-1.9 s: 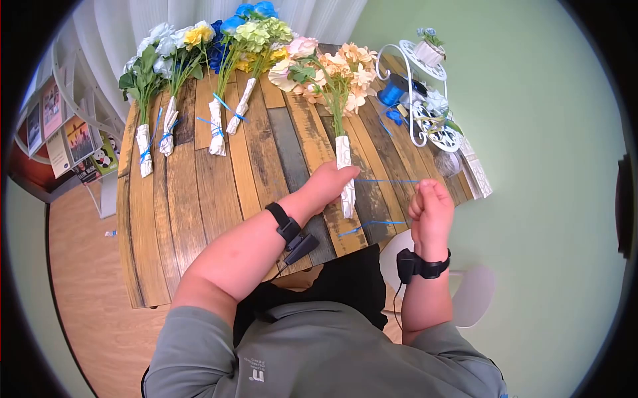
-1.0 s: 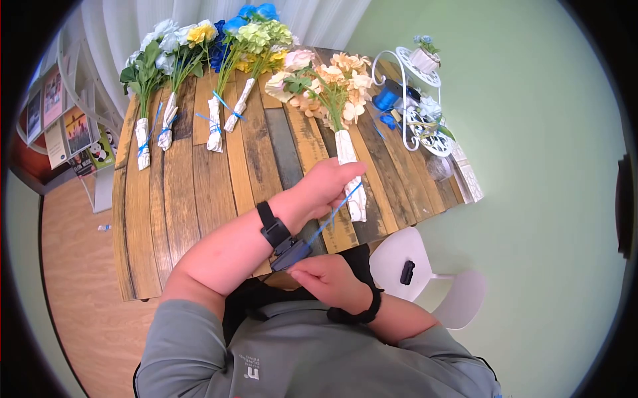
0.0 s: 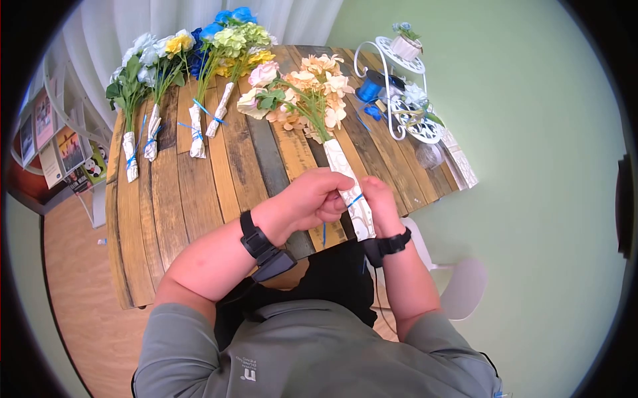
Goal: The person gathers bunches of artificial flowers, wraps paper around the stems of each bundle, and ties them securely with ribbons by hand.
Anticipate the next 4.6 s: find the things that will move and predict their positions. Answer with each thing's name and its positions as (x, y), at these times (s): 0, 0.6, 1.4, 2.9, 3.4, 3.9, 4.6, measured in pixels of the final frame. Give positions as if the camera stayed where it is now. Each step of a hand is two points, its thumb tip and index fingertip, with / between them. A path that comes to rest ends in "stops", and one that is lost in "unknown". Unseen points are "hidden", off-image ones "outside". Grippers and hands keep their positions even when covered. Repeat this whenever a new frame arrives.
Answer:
peach and pink paper-wrapped bouquet: (318, 123) (292, 117) (314, 124) (328, 117) (341, 126) (307, 96) (287, 81)
thin blue ribbon piece: (355, 200) (348, 197) (358, 212) (365, 221) (368, 231) (308, 176) (276, 159)
left hand: (348, 182)/(352, 191) (350, 180)/(346, 190) (359, 200)/(352, 210) (367, 205)/(362, 216) (369, 215)/(368, 222) (310, 167)/(306, 168) (277, 152)/(278, 151)
right hand: (362, 181)/(361, 185) (334, 227)/(333, 228) (341, 241)/(342, 244) (354, 246)/(345, 240) (378, 216)/(373, 218) (317, 173)/(313, 176) (283, 156)/(279, 156)

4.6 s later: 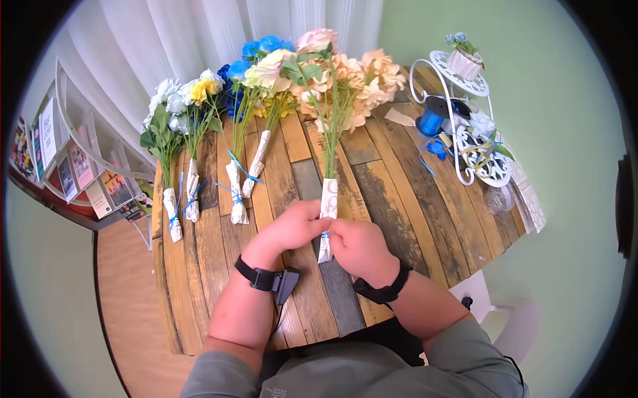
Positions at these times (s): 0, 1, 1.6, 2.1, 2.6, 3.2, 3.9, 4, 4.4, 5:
peach and pink paper-wrapped bouquet: (332, 134) (347, 133) (352, 138) (346, 138) (344, 139) (340, 141) (333, 139) stops
thin blue ribbon piece: (326, 234) (331, 211) (334, 208) (338, 206) (330, 205) (321, 205) hidden hidden hidden hidden
left hand: (327, 223)/(328, 221) (332, 215)/(333, 206) (334, 212)/(335, 207) (337, 213)/(333, 210) (335, 213)/(333, 211) (327, 210)/(326, 205) (314, 219)/(315, 178) (315, 218)/(315, 178) (318, 216)/(322, 174) (305, 212)/(322, 175)
right hand: (333, 234)/(328, 232) (337, 211)/(335, 211) (337, 214)/(335, 214) (346, 185)/(340, 186) (339, 205)/(331, 199) (333, 212)/(334, 208) (324, 206)/(322, 208) (322, 206)/(319, 210) (317, 205)/(312, 210) (316, 205)/(311, 208)

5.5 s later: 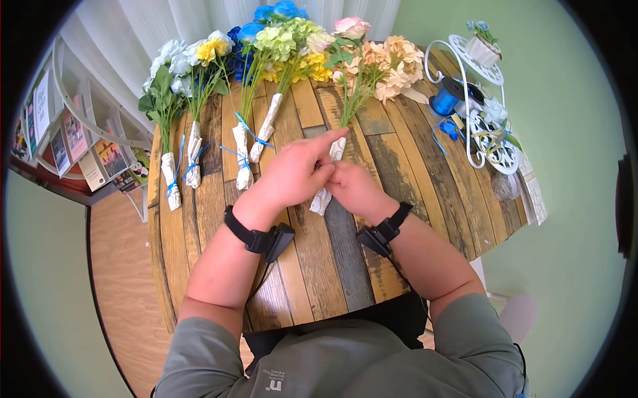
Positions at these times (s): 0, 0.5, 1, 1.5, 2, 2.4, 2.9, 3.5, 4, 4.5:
peach and pink paper-wrapped bouquet: (350, 109) (355, 106) (370, 98) (361, 98) (360, 98) (361, 99) stops
thin blue ribbon piece: hidden (330, 181) (344, 164) (338, 161) (342, 160) (336, 168) (343, 173) (342, 165) (341, 173) (336, 170)
left hand: (327, 169)/(345, 131) (296, 132)/(304, 125) (351, 178)/(352, 153) (342, 171)/(348, 162) (341, 167)/(343, 165) (335, 153)/(343, 166) (344, 173)/(345, 175) (337, 165)/(333, 162) (335, 167)/(335, 164) (333, 168)/(330, 168)
right hand: (322, 181)/(319, 176) (329, 175)/(327, 179) (347, 162)/(341, 170) (345, 161)/(338, 166) (348, 160)/(337, 163) (352, 159)/(343, 166) (347, 170)/(341, 171) (343, 169)/(337, 165) (342, 170)/(338, 167) (345, 164)/(338, 163)

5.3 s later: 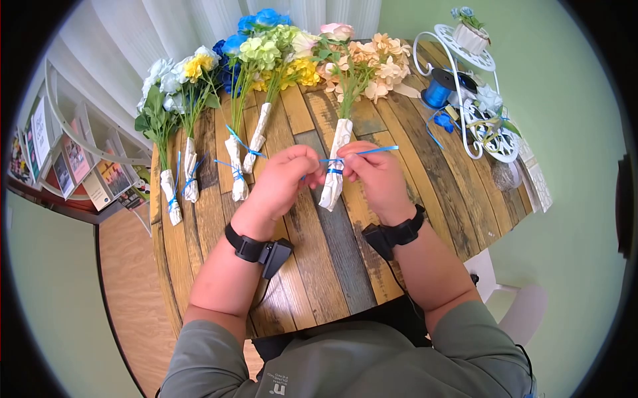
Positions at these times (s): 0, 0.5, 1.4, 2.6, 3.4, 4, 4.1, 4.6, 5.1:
left hand: (318, 167)/(322, 174) (308, 152)/(311, 164) (328, 168)/(325, 172) (318, 173)/(318, 177) (323, 173)/(325, 181) (318, 166)/(318, 177) (317, 165)/(316, 176) (317, 167)/(316, 148) (329, 174)/(329, 169)
right hand: (347, 158)/(340, 158) (379, 144)/(369, 148) (326, 181)/(324, 182) (336, 167)/(334, 167) (339, 166)/(334, 167) (339, 162)/(333, 165) (338, 162)/(333, 166) (331, 169)/(327, 174) (335, 168)/(332, 173)

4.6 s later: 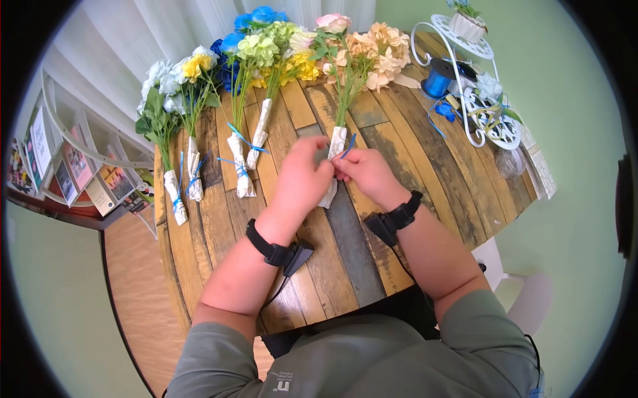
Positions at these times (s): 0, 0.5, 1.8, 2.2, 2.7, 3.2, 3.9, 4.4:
thin blue ribbon piece: (341, 158) (341, 163) (336, 165) (338, 170) (340, 172) (337, 173) (338, 161) (334, 168)
left hand: (320, 159)/(319, 140) (333, 166)/(332, 161) (334, 164)/(333, 171) (338, 174)/(333, 171) (337, 177)/(335, 173) (308, 149)/(309, 145) (339, 171)/(331, 169) (332, 174)/(327, 172)
right hand: (335, 161)/(331, 166) (338, 160)/(336, 165) (341, 165)/(338, 163) (345, 170)/(347, 171) (347, 176)/(348, 180) (345, 177)/(346, 180) (344, 167)/(343, 171) (338, 170)/(336, 171)

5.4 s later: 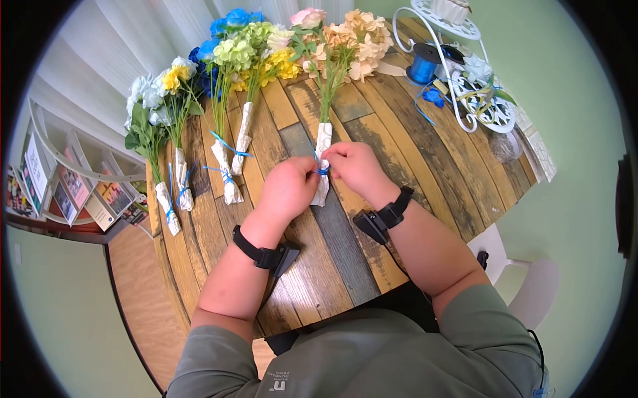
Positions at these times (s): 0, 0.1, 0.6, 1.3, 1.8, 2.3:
left hand: (317, 175)/(314, 172) (316, 175)/(314, 172) (318, 176)/(318, 173) (312, 183)/(311, 182) (308, 186)/(310, 181) (326, 179)/(320, 168)
right hand: (326, 157)/(323, 160) (327, 154)/(324, 156) (321, 158)/(321, 164) (329, 148)/(331, 151) (335, 139)/(337, 143) (317, 159)/(312, 154)

